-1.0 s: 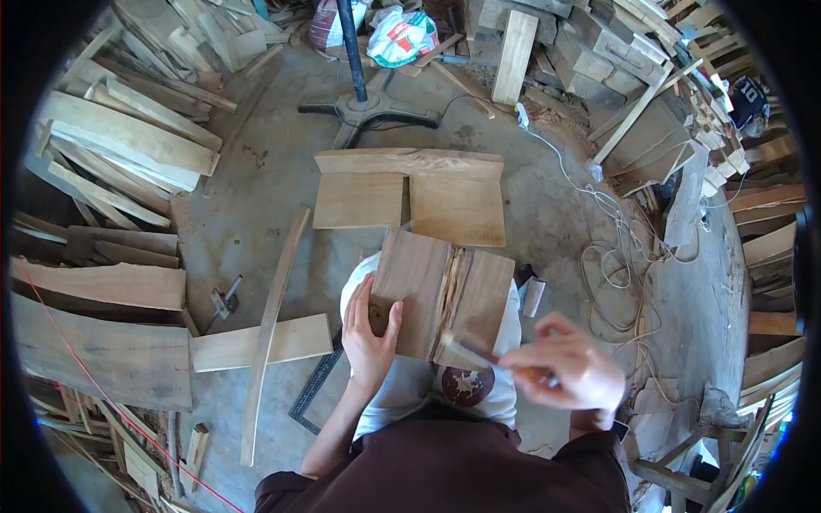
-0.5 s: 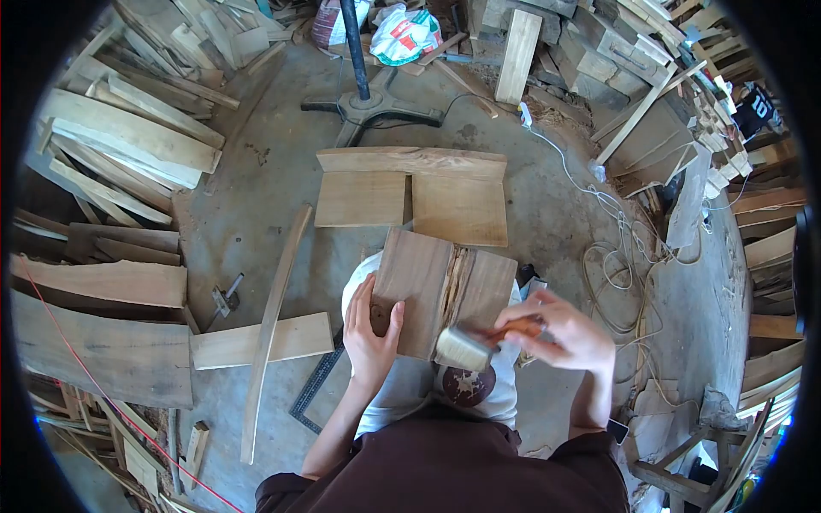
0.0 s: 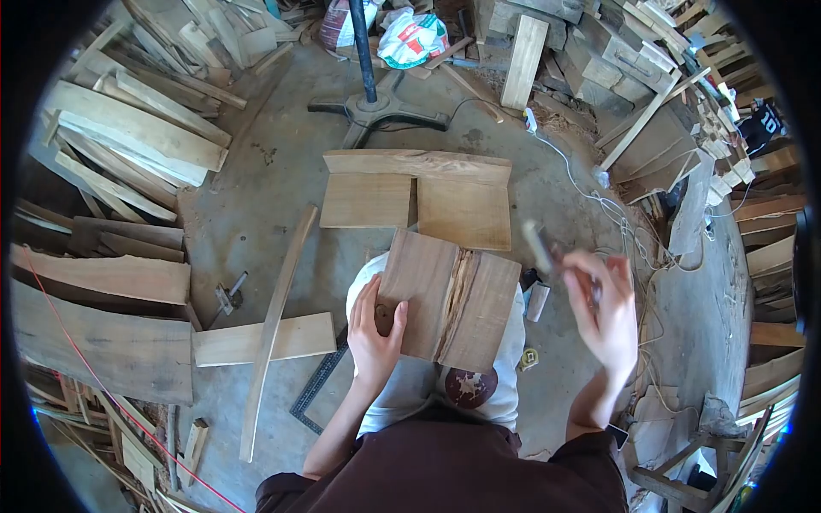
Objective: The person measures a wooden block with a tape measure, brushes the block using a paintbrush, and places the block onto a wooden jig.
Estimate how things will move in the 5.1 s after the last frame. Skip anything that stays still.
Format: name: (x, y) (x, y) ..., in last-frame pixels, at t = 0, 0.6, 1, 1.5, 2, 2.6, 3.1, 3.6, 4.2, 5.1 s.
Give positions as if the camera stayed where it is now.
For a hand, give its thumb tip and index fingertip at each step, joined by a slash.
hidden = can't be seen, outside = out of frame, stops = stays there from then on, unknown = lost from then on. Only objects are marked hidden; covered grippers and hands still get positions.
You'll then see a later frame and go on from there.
cracked wooden block: (446, 300) (446, 299) (447, 301) (452, 311) (467, 306) (462, 301) (456, 299) (467, 322) (456, 326) (452, 351)
paintbrush with orange-brown handle: (554, 263) (511, 314) (572, 220) (532, 284) (585, 238) (410, 355) (574, 323) (572, 335) (558, 339) (539, 383)
left hand: (402, 306)/(377, 281) (402, 305)/(377, 280) (403, 305)/(378, 282) (405, 271)/(404, 261) (413, 331)/(384, 272) (415, 310)/(393, 268) (417, 332)/(384, 271) (406, 333)/(402, 291) (384, 337)/(400, 306) (393, 411)/(400, 365)
right hand: (568, 282)/(570, 264) (539, 309)/(535, 300) (566, 272)/(569, 246) (527, 304)/(534, 288) (589, 303)/(597, 281) (443, 401)/(458, 347) (646, 359)/(627, 324) (542, 355)/(564, 310) (522, 368)/(507, 315) (522, 399)/(495, 380)

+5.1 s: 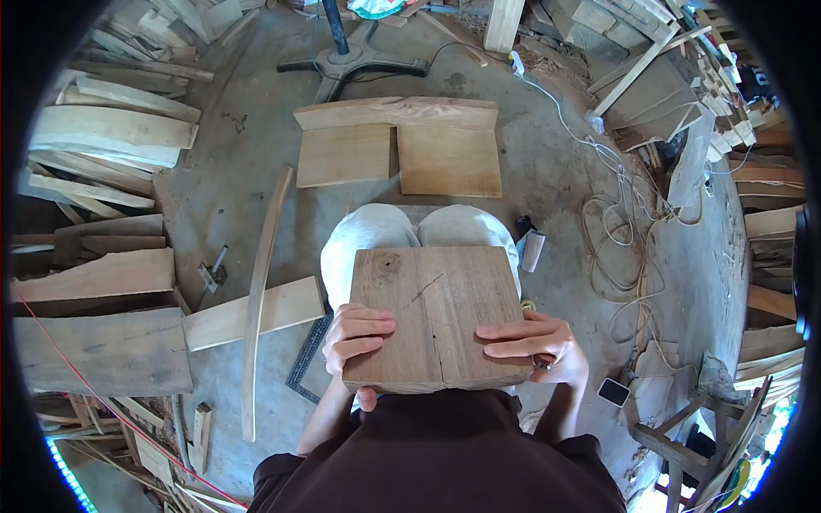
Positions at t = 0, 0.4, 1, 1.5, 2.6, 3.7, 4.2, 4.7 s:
cracked wooden block: (436, 318) (441, 292) (450, 268) (448, 272) (407, 254) (425, 225) (359, 180) (248, 297)
paintbrush with orange-brown handle: (539, 351) (560, 312) (541, 307) (540, 311) (399, 343) (547, 298) (521, 307) (518, 305)
left hand: (370, 395)/(376, 340) (389, 332)/(365, 302) (437, 301)/(407, 240) (441, 307)/(408, 247) (394, 273)/(378, 239) (377, 255)/(364, 232) (291, 215)/(306, 209) (225, 318)/(247, 322)
right hand: (520, 368)/(488, 351) (508, 335)/(508, 281) (478, 301)/(527, 240) (476, 304)/(524, 246) (600, 281)/(523, 304) (522, 267)/(526, 234) (498, 293)/(498, 258) (495, 292)/(492, 261)

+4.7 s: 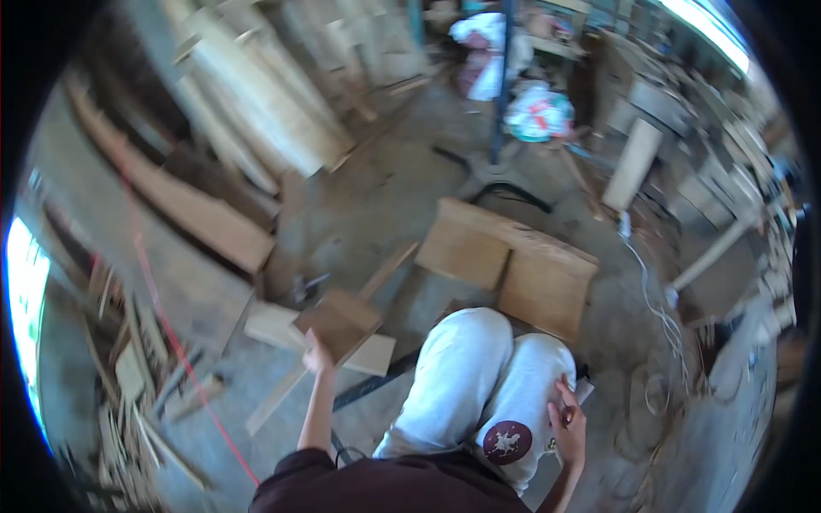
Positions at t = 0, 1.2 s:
cracked wooden block: (337, 324) (365, 344)
left hand: (308, 328)/(320, 342) (400, 279)/(392, 270)

